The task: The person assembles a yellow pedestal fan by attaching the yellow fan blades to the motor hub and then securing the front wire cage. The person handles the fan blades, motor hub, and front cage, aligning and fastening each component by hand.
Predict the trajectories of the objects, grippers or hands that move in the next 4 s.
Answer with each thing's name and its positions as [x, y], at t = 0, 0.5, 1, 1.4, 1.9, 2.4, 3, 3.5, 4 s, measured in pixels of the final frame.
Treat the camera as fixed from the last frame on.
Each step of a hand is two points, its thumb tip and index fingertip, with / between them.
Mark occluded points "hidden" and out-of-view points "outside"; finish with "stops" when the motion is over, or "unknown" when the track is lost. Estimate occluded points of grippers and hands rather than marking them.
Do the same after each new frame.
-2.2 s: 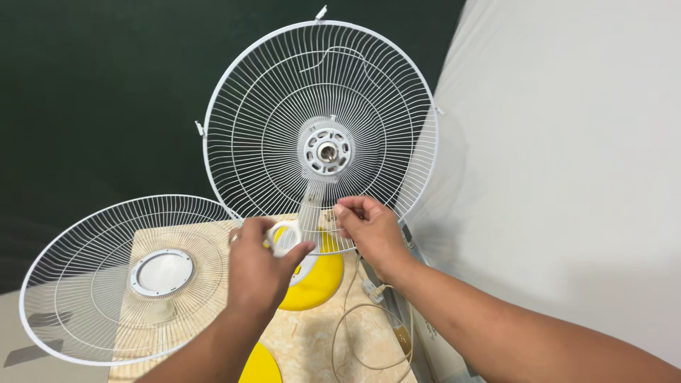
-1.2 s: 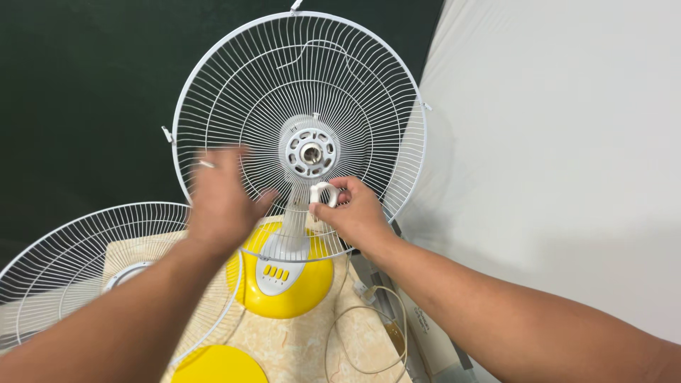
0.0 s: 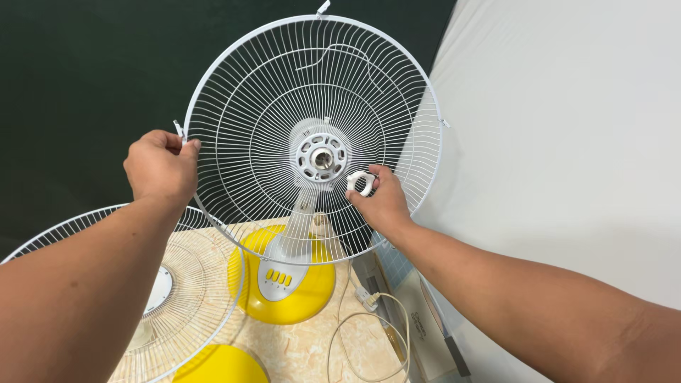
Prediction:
white plastic locking nut: [361, 184] [353, 176] [345, 175] [342, 173] [336, 170] [330, 159] stops
left hand: [194, 144]/[185, 151] [202, 140]/[182, 145] [204, 147]/[177, 148] [205, 146]/[179, 148] [201, 155]/[171, 154] [196, 146]/[156, 138] [247, 78]/[225, 42] [233, 84]/[234, 73] [231, 87]/[230, 76]
right hand: [349, 194]/[373, 169] [341, 189]/[366, 166] [333, 189]/[355, 165] [329, 185]/[355, 161] [322, 182]/[347, 157] [318, 172]/[341, 147] [319, 172]/[343, 148] [317, 164]/[345, 156] [318, 158]/[346, 164]

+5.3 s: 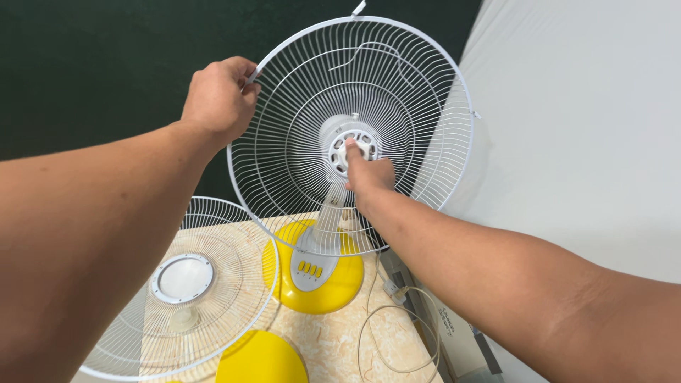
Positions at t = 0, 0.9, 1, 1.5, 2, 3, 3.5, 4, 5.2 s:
left hand: [253, 86]/[255, 74] [249, 99]/[240, 80] [246, 100]/[238, 83] [212, 99]/[184, 77] [333, 152]/[331, 172] [335, 144]/[347, 156] [335, 144]/[346, 157] [337, 143]/[346, 152] [348, 138]/[339, 145]
right hand: [348, 142]/[364, 168] [334, 177]/[364, 140] [339, 181]/[365, 139] [368, 155]/[370, 142] [372, 145]/[378, 141] [406, 36]/[406, 26] [409, 34]/[413, 27] [410, 32]/[413, 29] [406, 30]/[407, 25]

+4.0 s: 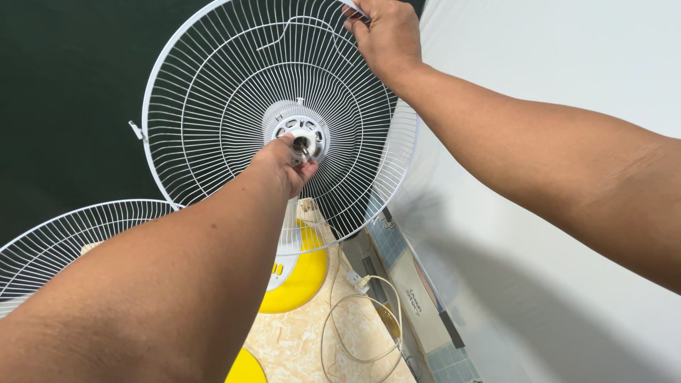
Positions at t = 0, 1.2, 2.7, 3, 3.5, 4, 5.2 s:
left hand: [288, 135]/[300, 145] [299, 129]/[291, 138] [288, 129]/[305, 142] [292, 130]/[295, 141] [293, 120]/[283, 154] [282, 130]/[305, 148] [288, 132]/[306, 152]

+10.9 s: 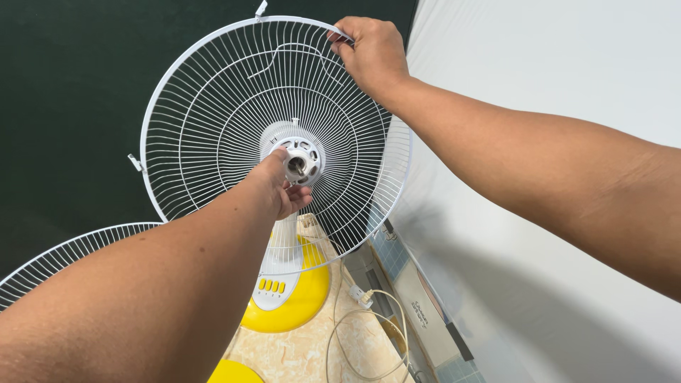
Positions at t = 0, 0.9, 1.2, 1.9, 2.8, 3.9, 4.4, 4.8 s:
left hand: [280, 150]/[295, 175] [284, 144]/[289, 173] [285, 150]/[290, 169] [299, 142]/[286, 167] [282, 147]/[290, 169] [289, 154]/[289, 174] [279, 142]/[283, 172] [285, 150]/[294, 177]

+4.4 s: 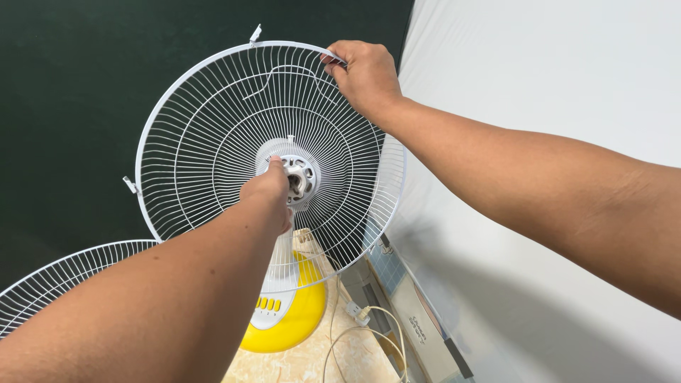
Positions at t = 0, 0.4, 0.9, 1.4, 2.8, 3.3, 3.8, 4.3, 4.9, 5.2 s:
left hand: [274, 159]/[278, 188] [280, 166]/[288, 193] [282, 166]/[288, 190] [275, 162]/[282, 190] [281, 163]/[294, 187] [284, 158]/[289, 187] [287, 162]/[292, 186] [293, 162]/[282, 184] [276, 170]/[287, 184] [278, 167]/[282, 184]

